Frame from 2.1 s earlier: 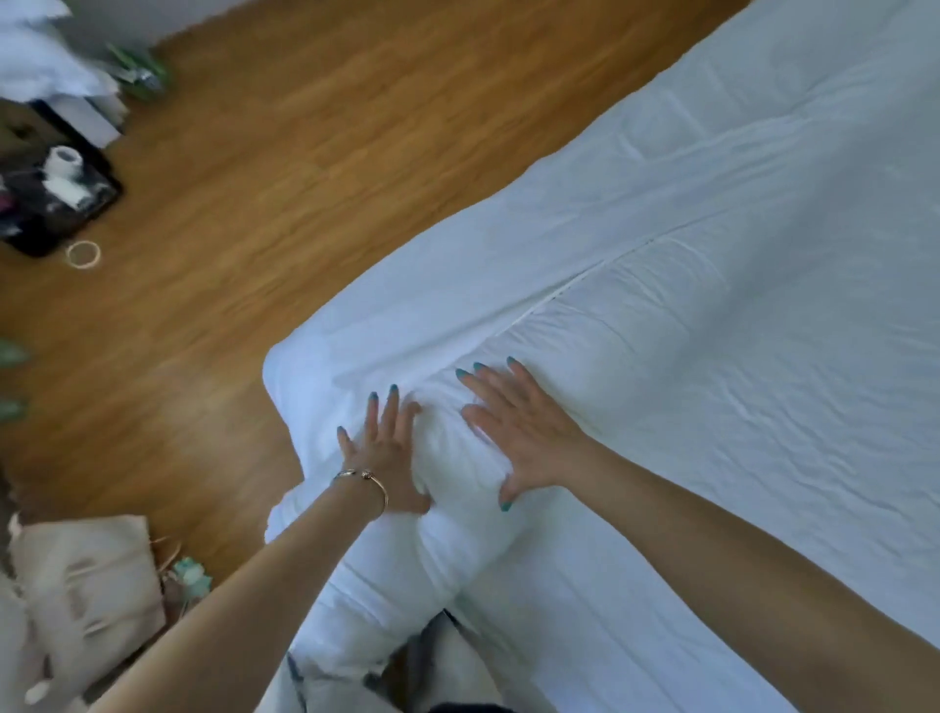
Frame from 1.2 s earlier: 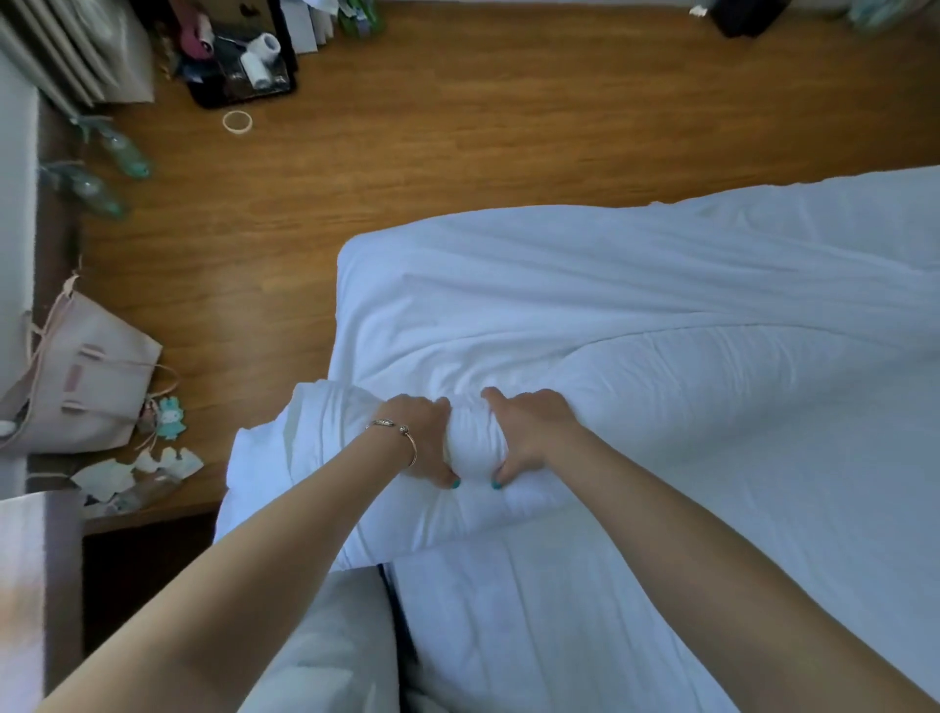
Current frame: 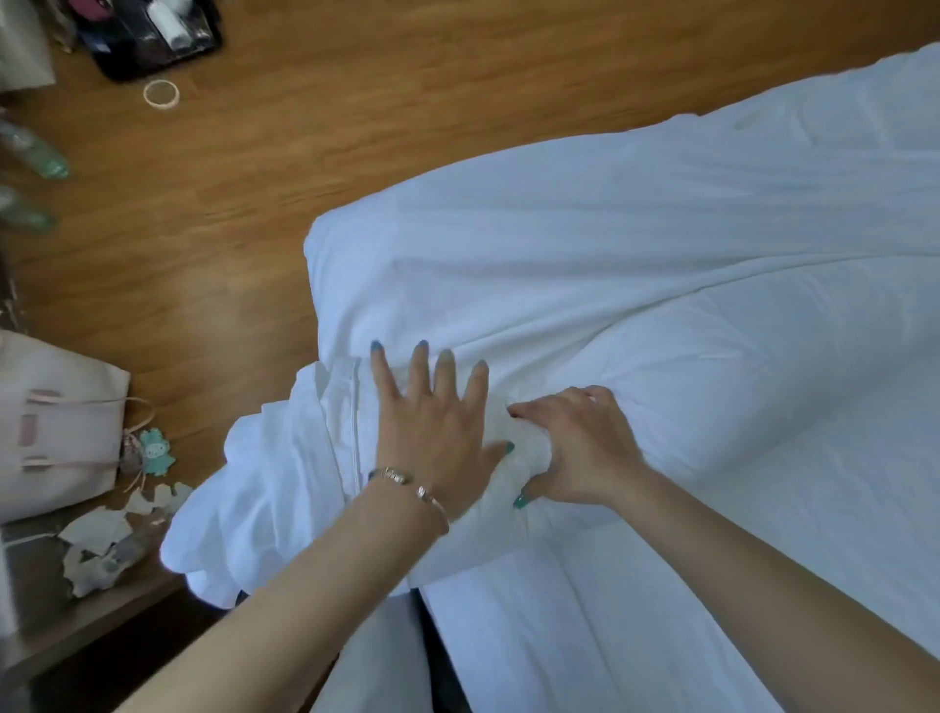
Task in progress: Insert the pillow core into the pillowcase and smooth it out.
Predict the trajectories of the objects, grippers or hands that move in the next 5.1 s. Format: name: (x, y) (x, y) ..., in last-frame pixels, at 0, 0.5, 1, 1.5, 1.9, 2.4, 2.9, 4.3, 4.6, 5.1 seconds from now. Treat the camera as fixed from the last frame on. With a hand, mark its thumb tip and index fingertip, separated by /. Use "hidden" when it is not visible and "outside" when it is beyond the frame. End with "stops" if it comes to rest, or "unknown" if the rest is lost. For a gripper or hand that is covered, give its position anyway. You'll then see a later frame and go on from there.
rolled white duvet with cover: (690, 345) (722, 356) (727, 351) (709, 337) (724, 319) (708, 300) (766, 257) (726, 277) (705, 250) (723, 258)
left hand: (527, 459)/(484, 356) (522, 480)/(500, 432) (507, 507)/(484, 364) (516, 413)/(509, 379) (536, 379)/(535, 329) (502, 357)/(475, 328) (542, 274)/(548, 279) (498, 273)/(516, 265) (511, 149)/(519, 151) (572, 160)/(538, 157)
right hand: (510, 504)/(511, 427) (532, 547)/(567, 441) (541, 452)/(573, 425) (506, 505)/(560, 356) (492, 453)/(550, 395) (499, 438)/(545, 377) (492, 363)/(580, 248) (455, 356)/(524, 286) (449, 350)/(517, 276) (469, 348)/(523, 279)

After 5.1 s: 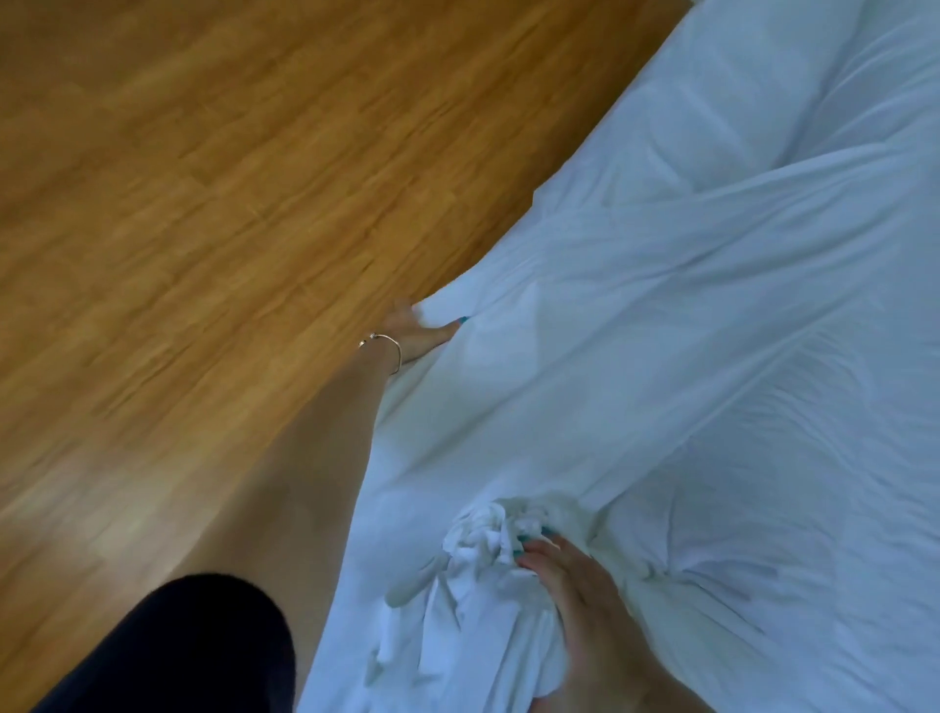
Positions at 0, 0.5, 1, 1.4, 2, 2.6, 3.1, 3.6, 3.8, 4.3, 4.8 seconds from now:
rolled white duvet with cover: (705, 426) (720, 439) (811, 510) (780, 505) (792, 470) (753, 364) (788, 316) (866, 315) (890, 344) (785, 368) (737, 373)
left hand: (468, 315)/(417, 300) (472, 444)/(425, 387) (564, 663)/(527, 681) outside/(523, 668) (550, 672)/(526, 575) (546, 598)/(507, 535) (519, 553)/(496, 487) (539, 516)/(490, 433) (554, 508)/(519, 430) (569, 590)/(492, 565) (452, 692)/(443, 625)
right hand: (508, 680)/(518, 552) outside/(515, 551) outside/(533, 555) (535, 707)/(543, 613) (654, 648)/(599, 606) (562, 465)/(541, 403) (608, 383)/(605, 291) (769, 408)/(717, 402) (829, 555)/(822, 543) (615, 494)/(608, 455) (617, 477)/(605, 456)

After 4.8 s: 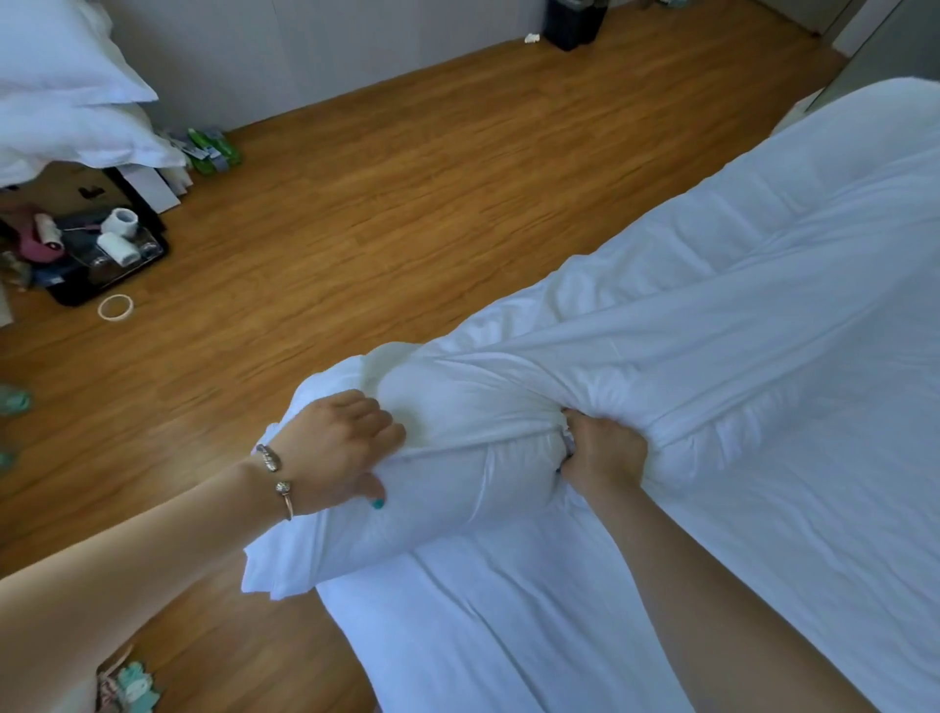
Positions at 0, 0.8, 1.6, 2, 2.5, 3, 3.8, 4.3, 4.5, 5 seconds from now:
rolled white duvet with cover: (646, 345) (604, 345) (506, 368) (464, 368) (469, 381) (503, 401) (518, 399) (551, 394) stops
left hand: (383, 504)/(387, 435) (331, 438)/(336, 425) (237, 481)/(288, 394) (247, 451)/(267, 465) (329, 497)/(307, 471) (271, 504)/(269, 506) (350, 485)/(328, 452) (376, 481)/(391, 374) (377, 487)/(398, 383) (381, 495)/(395, 388)
right hand: (567, 441)/(562, 425) (543, 453)/(528, 421) (418, 464)/(418, 417) (416, 449)/(419, 417) (398, 442)/(414, 416) (403, 454)/(415, 436) (381, 451)/(418, 433) (405, 456)/(414, 436) (410, 457)/(414, 457) (434, 531)/(440, 514)

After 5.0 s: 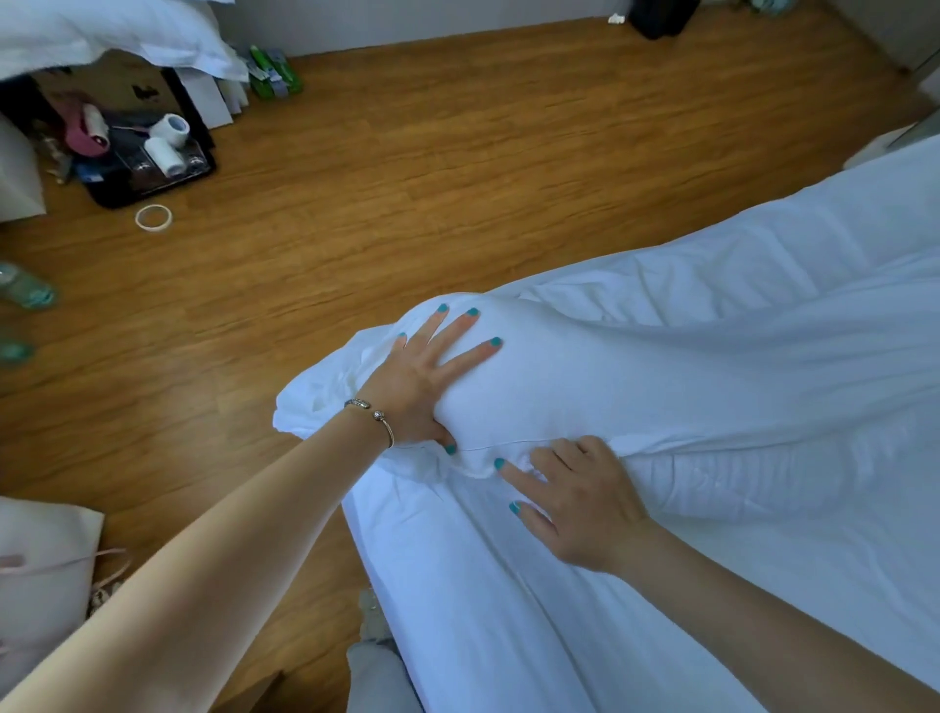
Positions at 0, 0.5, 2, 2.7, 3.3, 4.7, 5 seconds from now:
rolled white duvet with cover: (676, 375) (629, 360) (584, 371) (590, 380) (583, 388) (715, 424) (770, 409)
left hand: (452, 451)/(497, 336) (413, 426)/(373, 374) (317, 389)/(321, 400) (344, 392)/(364, 394) (350, 456)/(356, 463) (549, 402)/(552, 359) (560, 410)/(547, 365)
right hand: (514, 497)/(519, 481) (461, 418)/(481, 322) (466, 437)/(498, 342) (478, 457)/(512, 364) (477, 454)/(511, 362) (506, 473)/(525, 388) (684, 527)/(692, 472)

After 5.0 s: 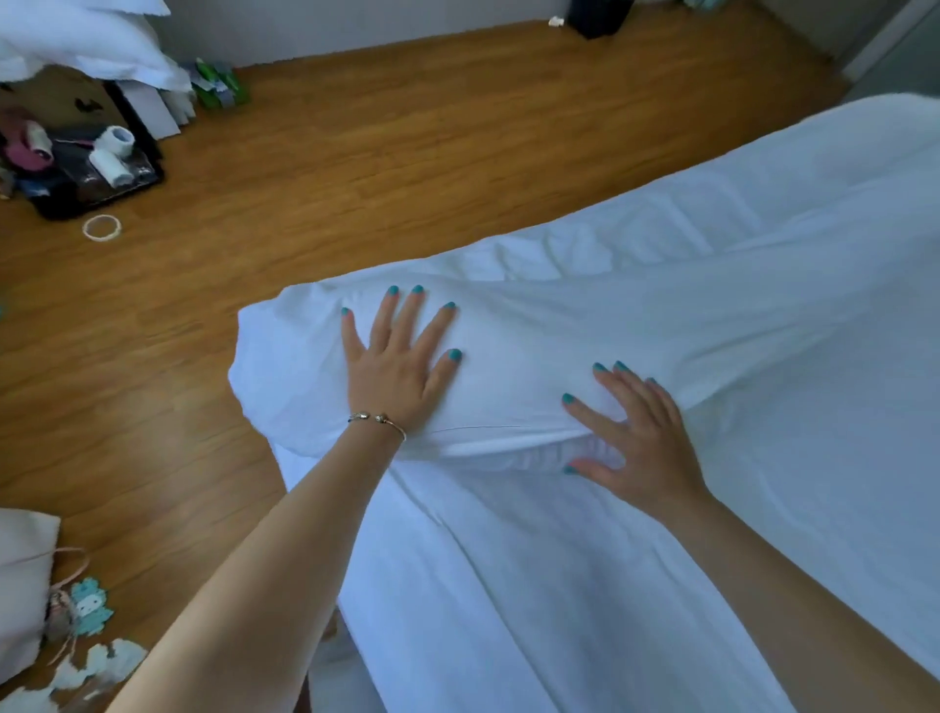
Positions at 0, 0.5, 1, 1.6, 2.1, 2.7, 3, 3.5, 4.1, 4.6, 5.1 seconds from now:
rolled white duvet with cover: (624, 331) (695, 319) (728, 340) (694, 285) (675, 239) (658, 246) (638, 237) (650, 252) (680, 283) (670, 277) (682, 363)
left hand: (450, 346)/(443, 311) (583, 418)/(589, 313) (641, 429)/(641, 353) (551, 331)/(525, 295) (497, 261)/(514, 253) (493, 276)/(505, 290) (478, 339)/(506, 315) (481, 335)/(507, 336) (492, 374)/(515, 278) (502, 432)/(538, 319) (414, 518)/(467, 466)
right hand: (564, 444)/(565, 393) (665, 399)/(657, 400) (645, 468)/(663, 450) (626, 332)/(617, 321) (580, 312)/(599, 274) (600, 320)/(585, 326) (575, 327)/(587, 313) (568, 330)/(597, 338) (550, 383)/(588, 325) (523, 439)/(535, 339) (539, 540)/(568, 455)

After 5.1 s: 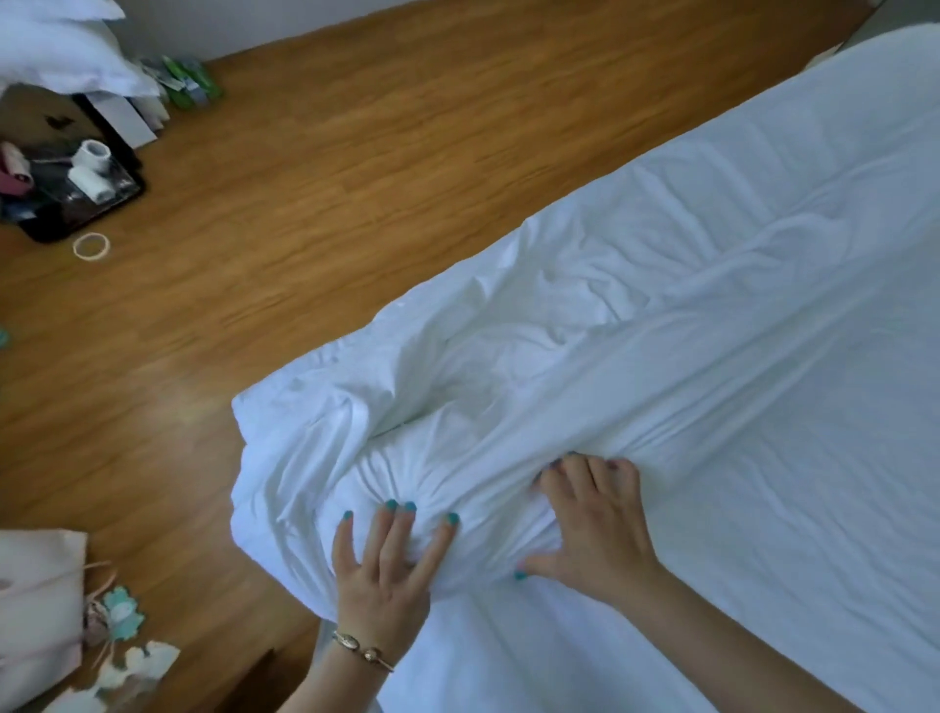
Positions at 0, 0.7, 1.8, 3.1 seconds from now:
rolled white duvet with cover: (654, 382) (676, 421) (670, 478) hidden
left hand: (393, 559)/(441, 505) (498, 538)/(458, 405) (365, 459)/(354, 449) unknown
right hand: (518, 573)/(543, 482) (585, 575)/(566, 508) (446, 666)/(483, 505) unknown

